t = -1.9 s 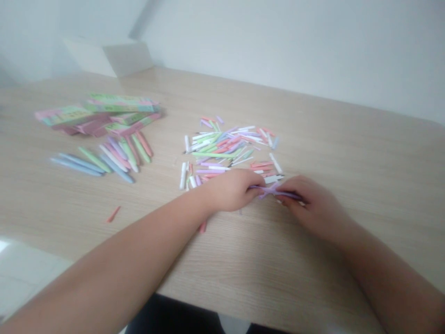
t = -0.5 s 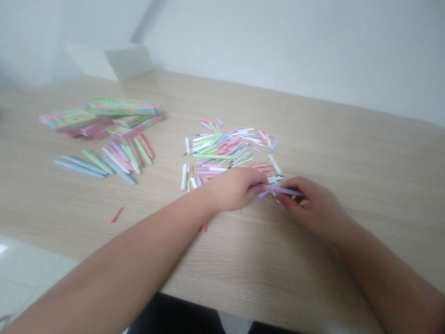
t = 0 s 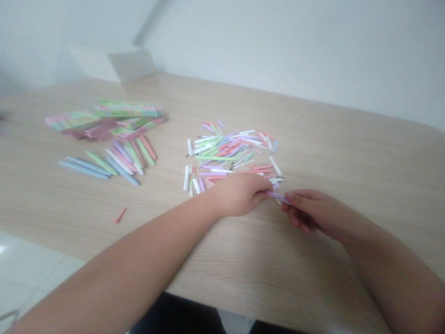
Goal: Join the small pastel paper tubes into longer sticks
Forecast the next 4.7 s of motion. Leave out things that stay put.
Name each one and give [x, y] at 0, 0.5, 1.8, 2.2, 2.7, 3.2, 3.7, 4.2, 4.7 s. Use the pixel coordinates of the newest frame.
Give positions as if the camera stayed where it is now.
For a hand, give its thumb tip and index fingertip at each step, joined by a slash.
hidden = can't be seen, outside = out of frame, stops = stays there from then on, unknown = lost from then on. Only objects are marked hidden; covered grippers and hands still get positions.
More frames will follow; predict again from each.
purple tube, tapered end: [272, 195] [271, 194] [267, 192] [270, 195] [260, 181] [259, 183] [259, 186] stops
left hand: [270, 195]/[271, 197] [267, 195]/[269, 198] [266, 193]/[264, 196] [267, 196]/[273, 199] [262, 182]/[265, 183] [263, 188]/[264, 191] [267, 193]/[264, 196] [267, 190]/[265, 195] [265, 195]/[265, 195]
right hand: [281, 193]/[283, 212] [284, 192]/[285, 210] [281, 195]/[282, 210] [272, 201]/[275, 203] [278, 197]/[274, 197] [276, 199]/[269, 196] [280, 202]/[280, 185] [285, 203]/[280, 199] [286, 201]/[279, 201]

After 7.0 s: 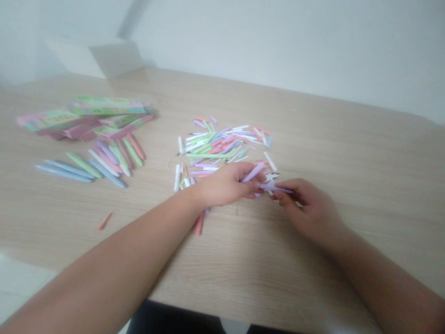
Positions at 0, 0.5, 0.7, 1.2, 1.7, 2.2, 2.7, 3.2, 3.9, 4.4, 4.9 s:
purple tube, blunt barrel: [280, 189] [282, 196] [282, 196] [282, 196] [294, 196] [296, 198] [287, 199] [288, 192] [278, 192] [286, 192] [285, 195]
purple tube, tapered end: [254, 173] [256, 175] [255, 172] [256, 177] [252, 179] [249, 181] [258, 191] stops
left hand: [263, 187]/[266, 185] [267, 187]/[272, 185] [264, 185]/[271, 182] [264, 193]/[271, 187] [255, 186]/[264, 184] [249, 183]/[257, 182] [252, 193]/[259, 195] [260, 194]/[261, 195] stops
right hand: [276, 194]/[273, 189] [273, 198]/[266, 191] [275, 199]/[268, 193] [271, 197]/[263, 190] [280, 193]/[274, 192] [282, 196]/[276, 194] [279, 200]/[279, 189] [282, 195]/[284, 189] [279, 192]/[284, 195] [279, 194]/[281, 185] [277, 199]/[276, 194]

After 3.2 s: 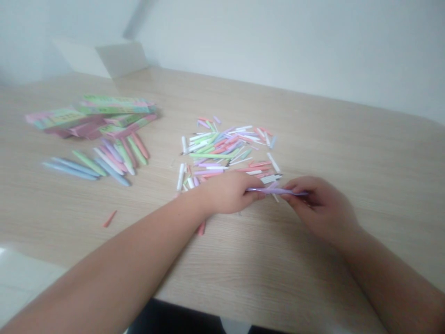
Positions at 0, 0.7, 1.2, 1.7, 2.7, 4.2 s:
purple tube, blunt barrel: [292, 193] [281, 193] [290, 193] [289, 196] [286, 203] hidden
purple tube, tapered end: [261, 190] [263, 190] [262, 189] [262, 190] [255, 191] [243, 175]
left hand: [264, 195]/[264, 195] [266, 194]/[264, 194] [265, 192]/[263, 194] [265, 192]/[262, 194] [271, 194]/[246, 197] [254, 176]/[247, 184]
right hand: [285, 196]/[287, 190] [282, 193]/[287, 196] [282, 195]/[285, 185] [280, 200]/[280, 195] [274, 204]/[267, 198] [289, 187]/[278, 184]

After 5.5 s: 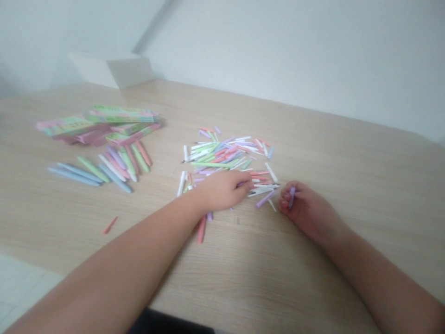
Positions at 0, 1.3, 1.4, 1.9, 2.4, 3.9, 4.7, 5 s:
purple tube, blunt barrel: [292, 197] [285, 199] [280, 200] [270, 206] [268, 212] [262, 214] stops
left hand: [252, 185]/[247, 192] [253, 183]/[249, 190] [253, 182]/[249, 189] [253, 183]/[247, 190] [253, 184]/[246, 191] [219, 139]/[223, 152] [242, 157]/[235, 174] [240, 155]/[235, 171]
right hand: [288, 196]/[291, 193] [282, 189]/[276, 185] [282, 194]/[272, 186] [272, 222]/[264, 192] [268, 226]/[260, 203] [234, 156]/[230, 155] [297, 299]/[287, 254] [285, 277]/[275, 238]

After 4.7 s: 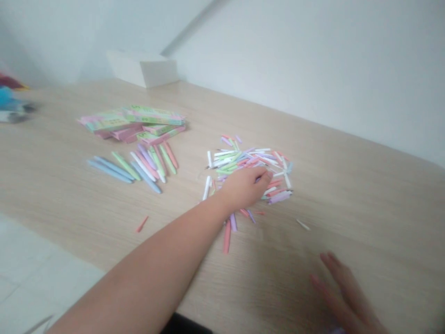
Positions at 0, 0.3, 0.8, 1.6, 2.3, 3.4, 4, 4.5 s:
purple tube, blunt barrel: [292, 233] [292, 233] [292, 233] [295, 228] [284, 214] [290, 227] [288, 226] [284, 221]
left hand: [273, 174]/[263, 188] [271, 171]/[262, 185] [273, 170]/[268, 184] [269, 167]/[261, 181] [271, 171]/[262, 184] [272, 174]/[264, 186] [272, 175]/[263, 187] [279, 184]/[269, 191]
right hand: [317, 326]/[310, 277] [305, 300]/[298, 259] [298, 218]/[290, 193] [296, 209]/[288, 200] [292, 225]/[279, 214] [291, 241]/[280, 223] [294, 241]/[281, 224] [291, 228]/[283, 212]

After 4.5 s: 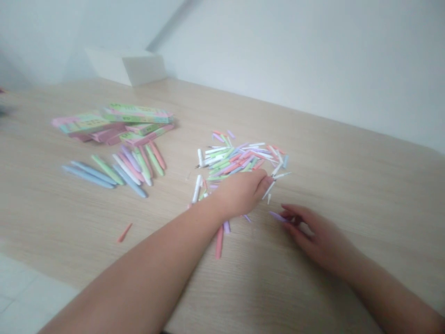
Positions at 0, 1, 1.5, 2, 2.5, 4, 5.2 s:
purple tube, tapered end: hidden hidden hidden hidden hidden [312, 201] [296, 207]
thin white stick: [281, 176] [284, 181] [292, 184] [284, 175] [275, 166] [286, 195] [278, 204]
left hand: [272, 179]/[262, 187] [281, 185]/[275, 202] [287, 189]/[280, 207] [281, 179]/[276, 196] [270, 169]/[266, 184] [276, 199]/[266, 204] [273, 205]/[267, 208]
right hand: [287, 225]/[279, 209] [282, 224]/[278, 219] [280, 225]/[276, 224] [280, 223]/[275, 220] [285, 195]/[282, 189] [303, 202]/[302, 201] [290, 212]/[289, 206]

